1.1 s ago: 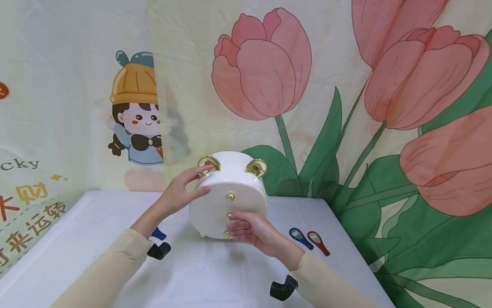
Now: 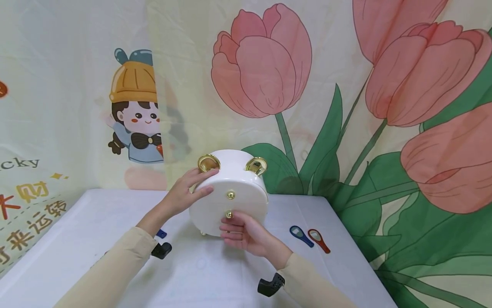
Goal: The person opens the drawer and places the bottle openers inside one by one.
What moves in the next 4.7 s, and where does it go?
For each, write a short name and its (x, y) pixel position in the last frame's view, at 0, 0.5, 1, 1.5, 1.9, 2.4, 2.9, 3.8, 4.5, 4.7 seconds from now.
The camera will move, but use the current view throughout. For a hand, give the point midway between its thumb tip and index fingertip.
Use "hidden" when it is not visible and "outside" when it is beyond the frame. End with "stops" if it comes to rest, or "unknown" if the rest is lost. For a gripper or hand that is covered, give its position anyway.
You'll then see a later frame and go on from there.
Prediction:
white drawer with gold knob: (228, 213) (228, 213) (227, 214) (228, 216) (229, 218) (229, 222) (229, 226) (229, 231) stops
right hand: (224, 218) (222, 217) (223, 219) (224, 223) (224, 228) (223, 237) (223, 245) (223, 254) (223, 258) (223, 259)

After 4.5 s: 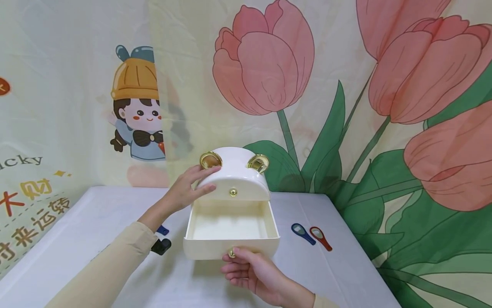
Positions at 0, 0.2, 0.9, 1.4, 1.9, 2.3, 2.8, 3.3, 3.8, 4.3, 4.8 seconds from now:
blue bottle opener: (303, 234) (303, 234) (303, 234) (303, 234) (303, 234) (301, 231) (300, 231) (297, 231) (296, 226) (291, 209) (268, 209)
right hand: (225, 256) (225, 256) (259, 272) (295, 250) (300, 230) (297, 230) (296, 231) (294, 231) (292, 227) (288, 210) (264, 211)

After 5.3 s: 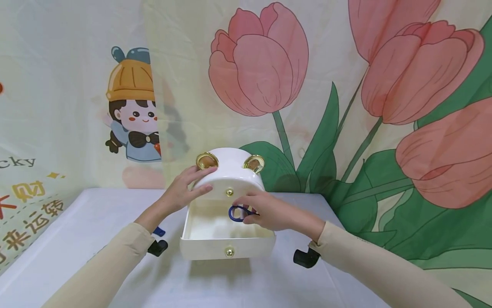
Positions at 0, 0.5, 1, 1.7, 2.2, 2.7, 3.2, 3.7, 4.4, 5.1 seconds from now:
blue bottle opener: (241, 214) (223, 221) (212, 228) (208, 232) stops
right hand: (236, 217) (218, 224) (207, 229) (202, 233) (222, 222) (275, 208) (305, 209) (314, 219) (313, 232) (310, 234)

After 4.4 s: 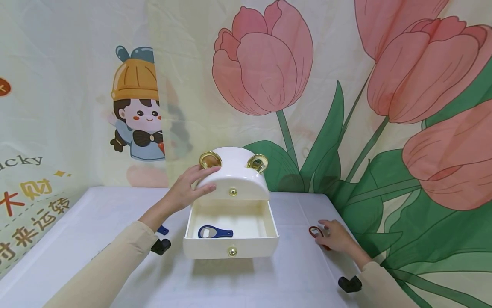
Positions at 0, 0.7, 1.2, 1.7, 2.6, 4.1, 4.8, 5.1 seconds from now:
red bottle opener: (319, 237) (318, 237) (318, 236) (311, 223) (280, 207) (241, 228) (238, 230) (238, 231)
right hand: (317, 232) (314, 235) (312, 235) (304, 222) (275, 210) (235, 231) (231, 234) (230, 231)

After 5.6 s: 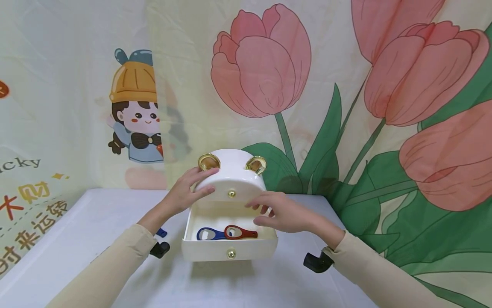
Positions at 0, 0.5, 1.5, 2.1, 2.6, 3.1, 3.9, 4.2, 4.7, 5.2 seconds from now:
white drawer with gold knob: (230, 233) (230, 233) (230, 233) (230, 233) (230, 233) (229, 233) (229, 229) (229, 226) (228, 220) (228, 217)
right hand: (248, 216) (277, 215) (263, 269) (235, 264) (224, 257) (222, 258) (222, 249) (221, 244) (220, 234) (221, 226)

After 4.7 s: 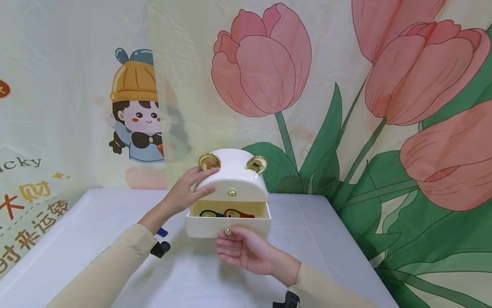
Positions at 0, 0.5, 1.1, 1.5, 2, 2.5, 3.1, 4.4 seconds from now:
left hand: (214, 179) (214, 179) (214, 179) (214, 179) (214, 179) (214, 180) (212, 187) (192, 203)
right hand: (221, 234) (221, 225) (222, 219) (223, 216) (222, 216) (223, 217) (231, 225) (267, 208)

